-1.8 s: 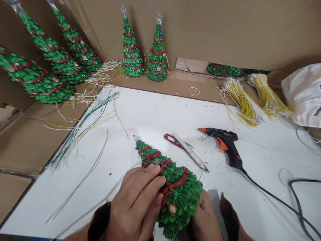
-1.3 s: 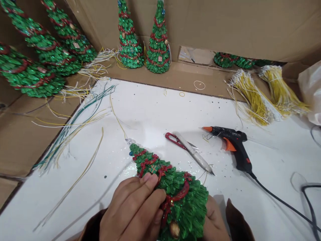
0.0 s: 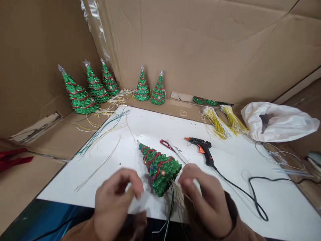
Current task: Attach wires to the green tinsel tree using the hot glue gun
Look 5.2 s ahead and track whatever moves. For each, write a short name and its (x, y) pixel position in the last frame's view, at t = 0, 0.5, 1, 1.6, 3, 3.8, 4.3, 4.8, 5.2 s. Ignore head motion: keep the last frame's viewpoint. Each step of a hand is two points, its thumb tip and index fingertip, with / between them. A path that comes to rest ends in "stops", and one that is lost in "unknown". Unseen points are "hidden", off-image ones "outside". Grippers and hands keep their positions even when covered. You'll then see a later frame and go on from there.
green tinsel Christmas tree: (160, 167) (153, 157) (159, 154) (159, 158) (156, 160) (161, 144) (159, 148) (155, 147) (150, 143)
silvery white pointed stick tool: (180, 154) (178, 152) (177, 150) (197, 170) (185, 146) (183, 156) (182, 165) stops
right hand: (179, 179)/(172, 184) (165, 175)/(165, 151) (176, 158)/(183, 163) (178, 169)/(171, 168) (182, 142)/(181, 142) (159, 174)/(174, 145) (158, 174)/(166, 145) (172, 153)/(173, 141) (166, 146)/(165, 141)

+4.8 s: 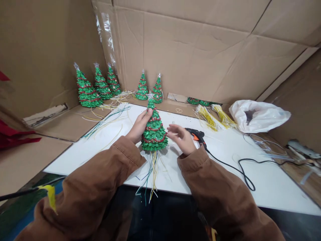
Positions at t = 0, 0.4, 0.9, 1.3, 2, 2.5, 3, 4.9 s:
red thread snips: (169, 131) (164, 131) (176, 124) (185, 122) (175, 136) (171, 144) (165, 144) (165, 132)
left hand: (153, 109)/(158, 113) (153, 107)/(153, 111) (152, 108)/(152, 110) (151, 109)/(153, 111) (151, 113)/(152, 114) (156, 117)/(154, 117) (162, 124)/(160, 122) (126, 124)/(116, 122)
right hand: (168, 135)/(169, 128) (163, 135)/(162, 132) (171, 121)/(175, 121) (179, 122)/(179, 122) (167, 137)/(165, 137) (165, 145)/(166, 146) (165, 147)/(163, 145) (164, 133)/(162, 132)

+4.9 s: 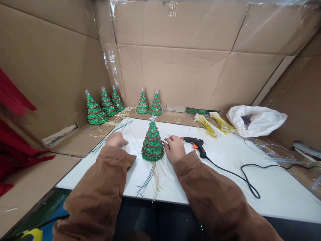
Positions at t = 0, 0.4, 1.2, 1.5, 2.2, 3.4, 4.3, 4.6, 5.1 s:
yellow and white wire pair: hidden (126, 137) (169, 138) (183, 135) (192, 159) (185, 179) (186, 178) (177, 184) (176, 149)
left hand: (130, 138)/(120, 137) (133, 122)/(130, 126) (164, 140)/(163, 139) (153, 132)/(149, 125) (153, 126)/(154, 132) stops
right hand: (165, 143)/(163, 142) (168, 139)/(165, 136) (167, 138)/(166, 136) (171, 135)/(169, 138) (162, 146)/(160, 147) (164, 150)/(158, 151) (163, 152)/(158, 153) (161, 154)/(157, 154) (160, 149)/(154, 136)

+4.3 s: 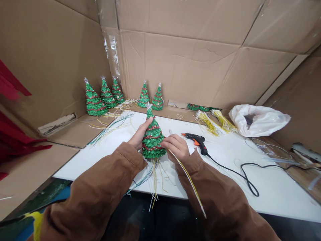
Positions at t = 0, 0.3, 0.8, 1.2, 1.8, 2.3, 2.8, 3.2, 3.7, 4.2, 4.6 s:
green tinsel Christmas tree: (153, 137) (153, 136) (152, 137) (150, 134) (151, 135) (152, 135) (150, 135) (149, 133) (149, 133) (157, 142) (158, 143)
yellow and white wire pair: (188, 174) (179, 179) (180, 145) (168, 154) (164, 156) (162, 159) (158, 155) (157, 153) (155, 159) (160, 147) (161, 147)
left hand: (153, 118)/(156, 127) (153, 118)/(156, 127) (153, 118)/(156, 126) (145, 119)/(148, 125) (146, 122)/(150, 126) (148, 122)/(150, 127) (145, 119)/(149, 126) (142, 118)/(147, 124) (142, 115)/(148, 124) (156, 119)/(161, 133) (157, 120)/(160, 133)
right hand: (165, 146)/(159, 147) (162, 148)/(158, 149) (162, 143)/(156, 130) (166, 138)/(164, 135) (159, 142)/(154, 137) (155, 142)/(151, 146) (152, 144)/(152, 147) (151, 151)/(153, 154) (163, 147)/(164, 152) (160, 137)/(160, 137) (161, 144)/(162, 146)

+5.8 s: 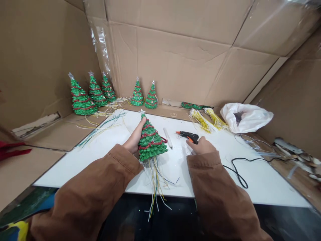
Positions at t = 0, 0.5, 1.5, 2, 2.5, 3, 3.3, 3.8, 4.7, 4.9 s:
black and orange hot glue gun: (192, 137) (191, 128) (184, 134) (184, 134) (184, 134) (185, 134) (185, 134) (187, 131) (191, 138) (191, 138)
left hand: (147, 118)/(152, 129) (145, 118)/(150, 127) (147, 117)/(153, 128) (147, 118)/(154, 128) (147, 117)/(154, 128) (147, 118)/(155, 128) (147, 117)/(154, 128) (147, 117)/(153, 128) (155, 130)/(156, 132) (155, 131)/(155, 132)
right hand: (188, 139)/(198, 143) (187, 134)/(194, 133) (184, 142)/(193, 138) (184, 142)/(192, 138) (183, 142)/(192, 139) (184, 142)/(192, 139) (184, 141)/(192, 140) (183, 138)/(194, 136) (169, 146)/(168, 152) (158, 149)/(156, 160)

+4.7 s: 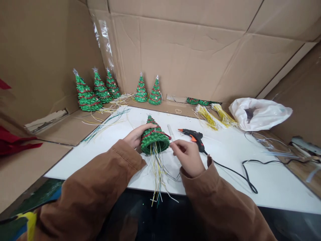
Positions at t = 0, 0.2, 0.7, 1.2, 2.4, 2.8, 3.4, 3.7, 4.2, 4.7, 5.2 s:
silvery white pointed stick tool: (171, 133) (171, 133) (171, 133) (171, 133) (171, 133) (171, 133) (171, 133) (171, 133) (170, 133) (185, 119) (178, 121)
yellow and white wire pair: (160, 164) (158, 160) (149, 165) (148, 166) (146, 168) (146, 169) (146, 169) (153, 171) stops
left hand: (158, 127)/(158, 128) (158, 127)/(158, 128) (159, 129)/(157, 126) (159, 129)/(155, 126) (160, 132)/(157, 127) (161, 133)/(158, 127) (159, 132)/(158, 126) (162, 135)/(162, 119) (160, 132)/(156, 111) (161, 127)/(159, 113) (163, 127)/(160, 114)
right hand: (172, 143)/(171, 150) (160, 145)/(159, 157) (156, 142)/(157, 152) (157, 141)/(159, 149) (158, 142)/(159, 153) (159, 145)/(159, 154) (158, 143)/(158, 156) (157, 158)/(157, 165) (169, 141)/(172, 145) (165, 130)/(164, 131) (162, 134)/(160, 138)

